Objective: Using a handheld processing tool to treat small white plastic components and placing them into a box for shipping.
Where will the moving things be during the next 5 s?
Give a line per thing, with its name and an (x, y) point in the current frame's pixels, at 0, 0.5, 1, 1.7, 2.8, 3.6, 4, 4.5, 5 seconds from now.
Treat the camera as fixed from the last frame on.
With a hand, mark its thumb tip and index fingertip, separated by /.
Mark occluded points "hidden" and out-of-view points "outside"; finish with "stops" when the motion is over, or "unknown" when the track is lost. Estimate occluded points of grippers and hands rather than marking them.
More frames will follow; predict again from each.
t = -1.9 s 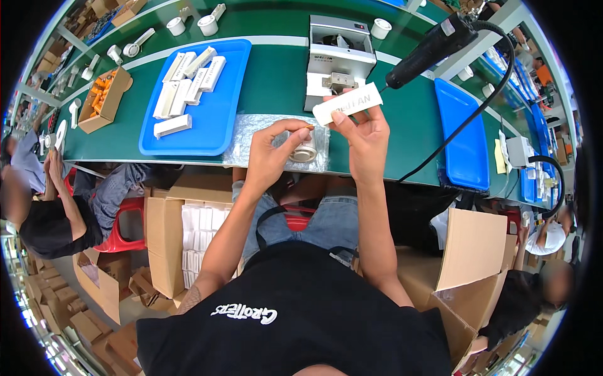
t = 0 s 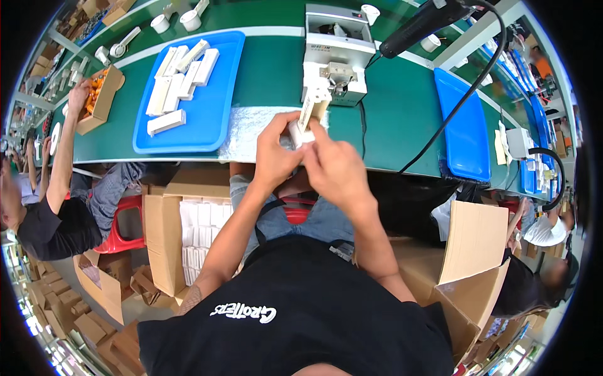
white plastic handle: (313, 108) (310, 130) (315, 123) (308, 106) stops
black electric screwdriver: (422, 24) (422, 24) (437, 32) (419, 19) (356, 27) (448, 29) (397, 17) (386, 35) (353, 28)
left hand: (312, 144)/(301, 117) (305, 152)/(299, 126) (307, 157)/(304, 123) (303, 141)/(298, 108) stops
right hand: (309, 143)/(310, 122) (314, 166)/(314, 161) (419, 47)/(432, 30) (482, 37)/outside (416, 55)/(366, 34) (465, 27)/outside (427, 2)/outside (450, 55)/(387, 28) (394, 52)/(351, 37)

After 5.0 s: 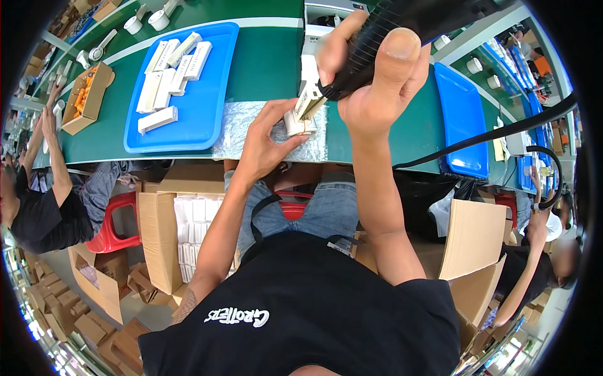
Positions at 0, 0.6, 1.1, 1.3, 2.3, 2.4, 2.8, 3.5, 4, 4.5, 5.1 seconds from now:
white plastic handle: (309, 99) (306, 97) (306, 96) (306, 97) (306, 95) (306, 95) (309, 99) (281, 72) outside outside outside
round white plastic housing: (300, 125) (299, 122) (299, 122) (299, 122) (298, 122) (298, 123) (300, 124) (280, 106) (224, 9) outside outside
black electric screwdriver: (405, 33) (460, 39) (401, 17) (398, 15) (421, 34) (421, 35) (405, 31) (444, 76) (432, 75) (437, 79) (431, 23)
left hand: (304, 139)/(299, 102) (305, 135)/(295, 100) (302, 136)/(294, 100) (302, 135)/(294, 99) (305, 136)/(295, 99) (305, 136)/(296, 99) (306, 136)/(298, 100) (291, 120)/(271, 80) (225, 10)/outside (250, 14)/outside (319, 146)/(324, 140)
right hand: (413, 53)/(362, 32) (482, 46)/(444, 3) outside outside (414, 61)/(383, 2) (411, 60)/outside (401, 61)/outside (394, 112)/(393, 102) (363, 132)/(362, 131) (366, 134)/(369, 130) (352, 159)/(359, 144)

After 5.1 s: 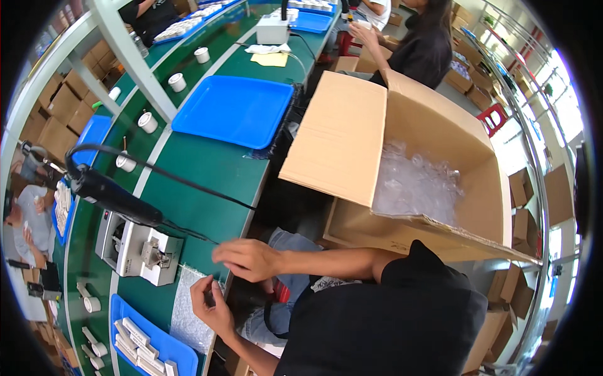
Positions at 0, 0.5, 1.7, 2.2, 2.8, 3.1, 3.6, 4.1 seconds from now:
large cardboard box of clear cups: (415, 174) (415, 174) (406, 183) (399, 181) (398, 191) (400, 189) (409, 182) (408, 211)
left hand: (214, 283)/(211, 278) (216, 282)/(213, 275) (240, 284)/(236, 276) (393, 246)/(378, 229) (408, 248)/(394, 225) (420, 235)/(413, 199) (396, 197)/(415, 204) (381, 268)/(402, 249)
right hand: (227, 264)/(214, 257) (294, 237)/(281, 231) (389, 192)/(385, 175) (380, 199)/(370, 203) (440, 242)/(428, 222) (438, 201)/(438, 198) (505, 213)/(499, 223) (411, 287)/(419, 279)

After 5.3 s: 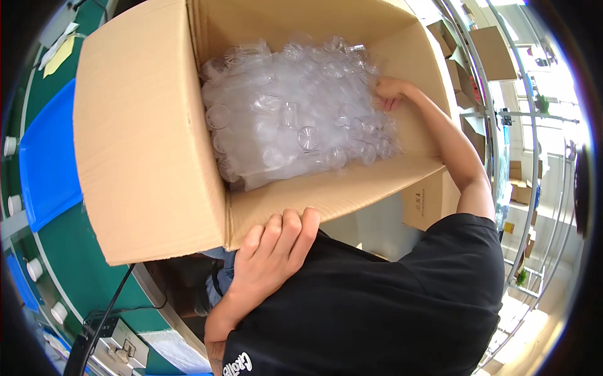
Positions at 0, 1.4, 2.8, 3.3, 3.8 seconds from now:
thin translucent plastic bag: (301, 108) (301, 100) (304, 115) (327, 121) (357, 54)
right hand: (378, 96)/(380, 104) (259, 110)/(260, 102) (333, 131)/(325, 132) (341, 142)/(343, 136) (376, 50)/(372, 51)

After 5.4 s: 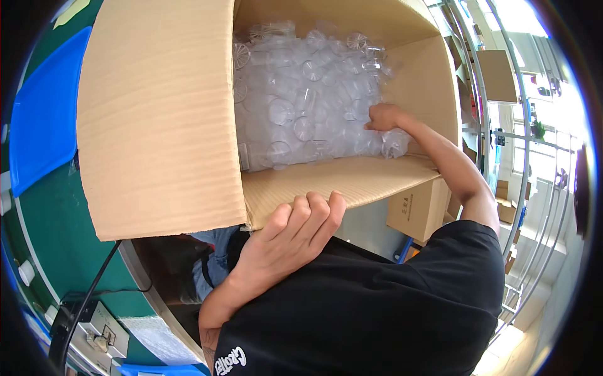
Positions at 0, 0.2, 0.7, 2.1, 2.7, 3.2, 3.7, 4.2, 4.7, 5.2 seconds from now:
thin translucent plastic bag: (392, 139) (383, 116) (384, 143) (405, 108) (401, 141) (396, 106) (397, 69) (294, 100) (282, 102) (335, 96)
right hand: (368, 128)/(379, 125) (370, 101)/(374, 106) (369, 143)/(360, 137) (394, 97)/(393, 99) (394, 135)/(383, 134) (382, 95)/(378, 90) (408, 48)/(405, 48) (277, 96)/(270, 83) (270, 99)/(268, 94) (345, 60)/(349, 57)

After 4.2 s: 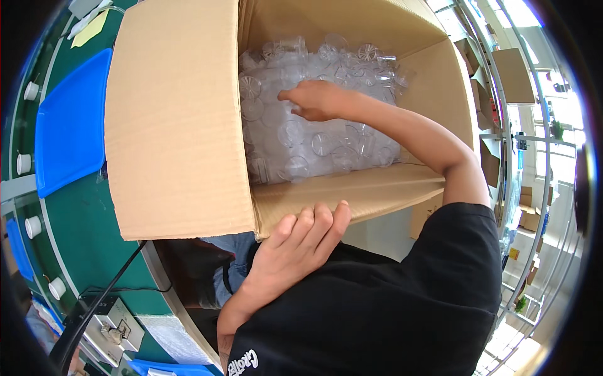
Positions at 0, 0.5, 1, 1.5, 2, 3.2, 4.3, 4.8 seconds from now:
thin translucent plastic bag: (311, 115) (300, 117) (348, 110) (424, 80) (458, 39) (166, 316) (169, 366) (204, 257)
left hand: (318, 225)/(337, 202) (318, 226)/(335, 200) (320, 225)/(337, 201) (322, 227)/(343, 197) (326, 230)/(348, 195) (153, 342)/(139, 339) (177, 357)/(158, 355) (201, 328)/(177, 320)
right hand: (294, 111)/(287, 99) (288, 114)/(286, 109) (356, 74)/(360, 70) (484, 51)/(483, 45) unknown

